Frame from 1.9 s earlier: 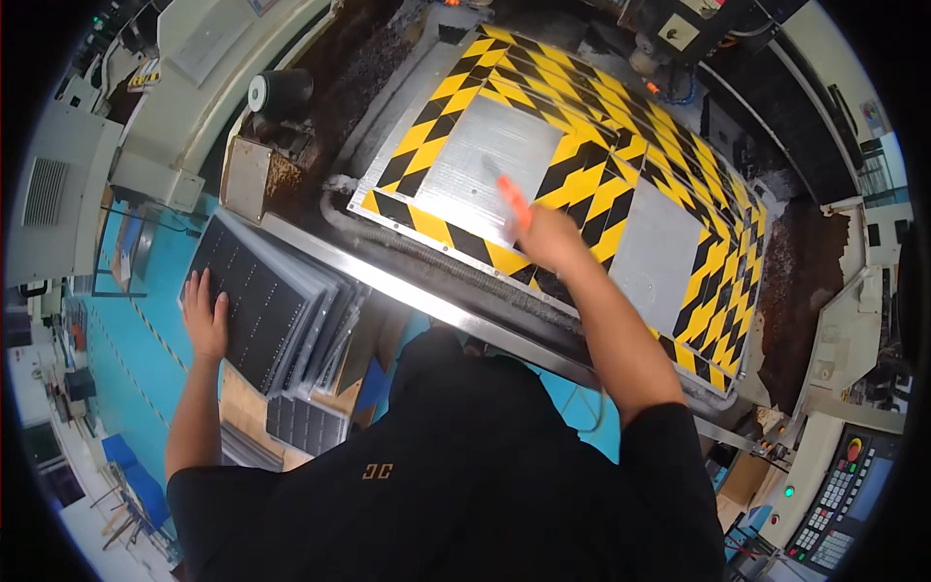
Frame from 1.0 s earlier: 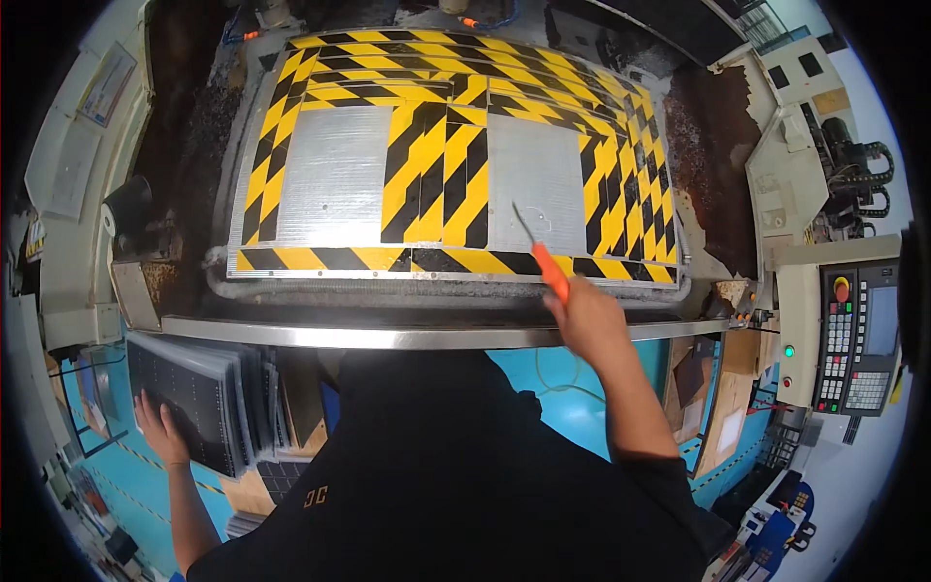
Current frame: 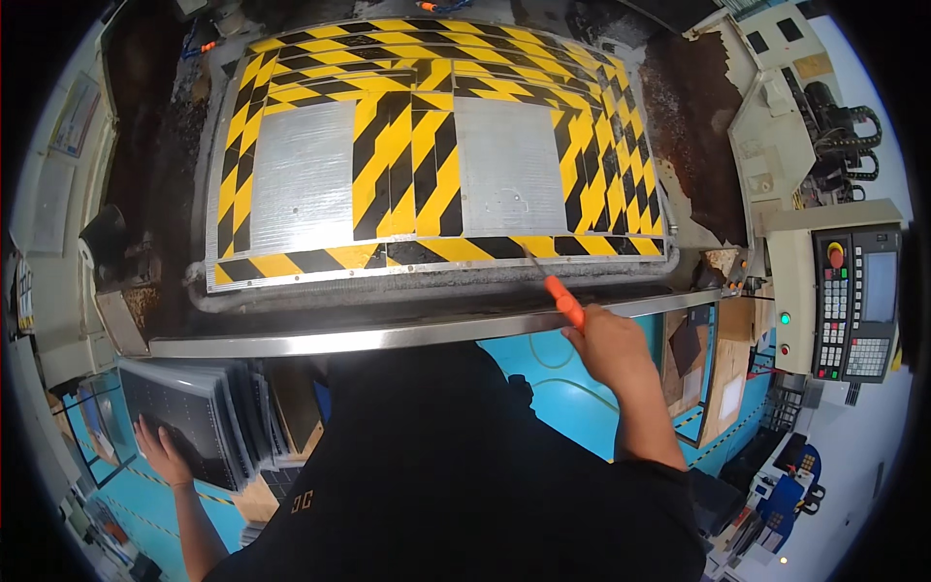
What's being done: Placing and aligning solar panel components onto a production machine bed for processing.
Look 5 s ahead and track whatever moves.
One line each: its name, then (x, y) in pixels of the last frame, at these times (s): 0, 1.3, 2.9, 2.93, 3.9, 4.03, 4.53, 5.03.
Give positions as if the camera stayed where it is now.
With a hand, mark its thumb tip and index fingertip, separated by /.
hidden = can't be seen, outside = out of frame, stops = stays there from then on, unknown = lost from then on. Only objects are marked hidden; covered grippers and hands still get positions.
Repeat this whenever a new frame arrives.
orange air blow gun: (564, 301) (389, 246) (667, 316) stops
black solar panel sheet: (177, 425) (177, 425) (168, 453) (165, 453) (249, 243) (263, 213) (303, 174) (301, 174)
black solar panel sheet: hidden hidden (204, 417) (201, 413) (515, 164) (510, 162) (503, 158) (503, 158)
right hand: (568, 331)/(590, 327) (407, 267)/(430, 251) (229, 435)/(220, 417) (232, 438)/(220, 418) (567, 201)/(580, 190) (528, 181)/(544, 173) (353, 203)/(362, 195) (354, 205)/(359, 200)

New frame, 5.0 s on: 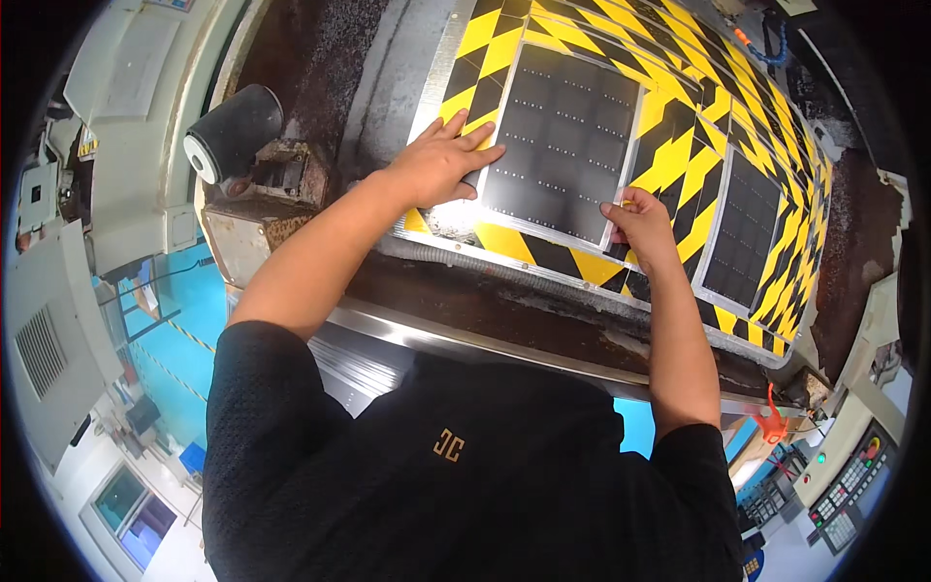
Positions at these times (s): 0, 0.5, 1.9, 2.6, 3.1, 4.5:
right hand: (604, 206)/(609, 202) (604, 208)/(610, 205) (603, 207)/(608, 204) (604, 207)/(610, 205) (603, 208)/(612, 208) (602, 209)/(636, 173)

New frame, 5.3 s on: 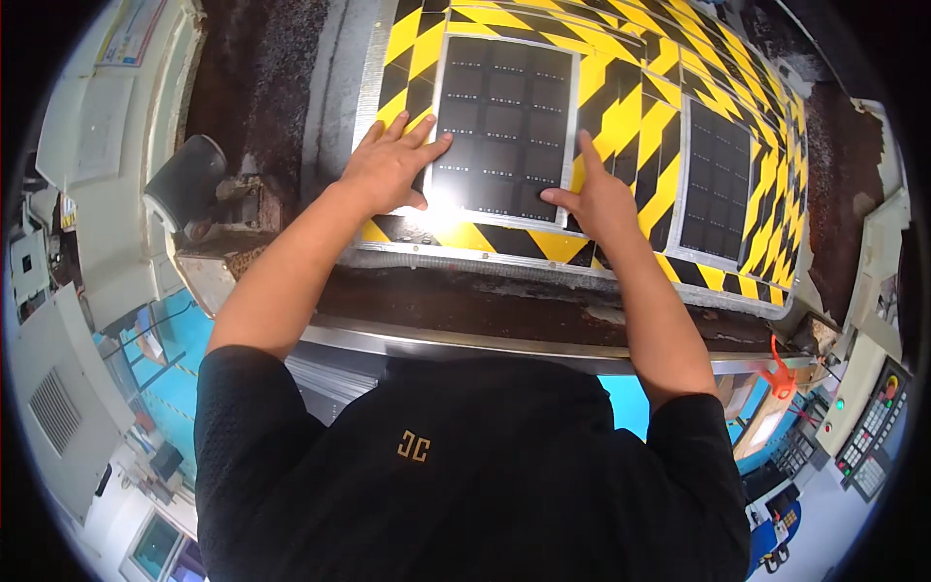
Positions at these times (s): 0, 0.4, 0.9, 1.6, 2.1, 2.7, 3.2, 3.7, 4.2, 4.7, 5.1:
black solar panel sheet: (502, 129) (531, 128) stops
black solar panel sheet: (717, 183) (717, 183) (716, 185) (713, 188) (714, 188) (719, 190) (720, 191) (721, 192) (709, 186) (733, 200) (740, 201)
left hand: (417, 197)/(448, 134) (495, 157)/(497, 135) (661, 224)/(677, 186) (651, 227)/(671, 189) (651, 229)/(670, 191) (658, 234)/(676, 191) (655, 233)/(685, 180) (654, 234)/(687, 179) unknown
right hand: (552, 191)/(587, 137) (716, 201)/(733, 187) (752, 215)/(748, 206) (731, 223)/(734, 221) (730, 224)/(735, 223) (731, 223)/(735, 223) (731, 224)/(733, 223) (730, 224)/(733, 223) (729, 223)/(732, 223) (797, 241)/(798, 226) (851, 319)/(854, 318)

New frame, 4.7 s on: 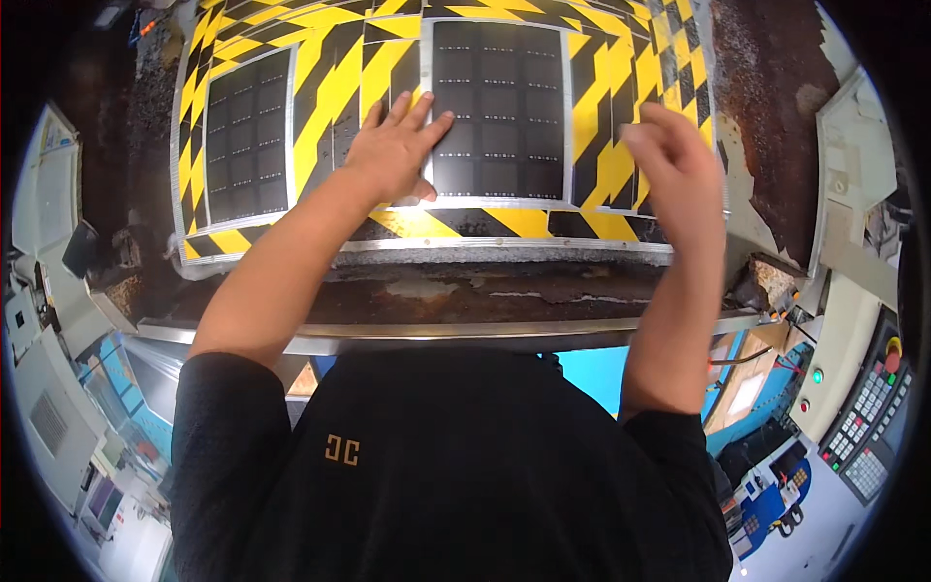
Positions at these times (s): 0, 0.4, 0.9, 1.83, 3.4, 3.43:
orange air blow gun: (713, 370) (713, 370) (713, 370) (713, 370) (411, 543) (409, 540)
left hand: (425, 188)/(450, 113) (428, 187)/(454, 114) (429, 187)/(454, 115) (392, 199)/(372, 178) (247, 511)/(233, 503) (247, 507)/(234, 500)
right hand: (637, 138)/(650, 120) (812, 262)/(821, 262) (762, 291)/(790, 304) (764, 309)/(797, 319) (431, 527)/(415, 514) (428, 524)/(413, 512)

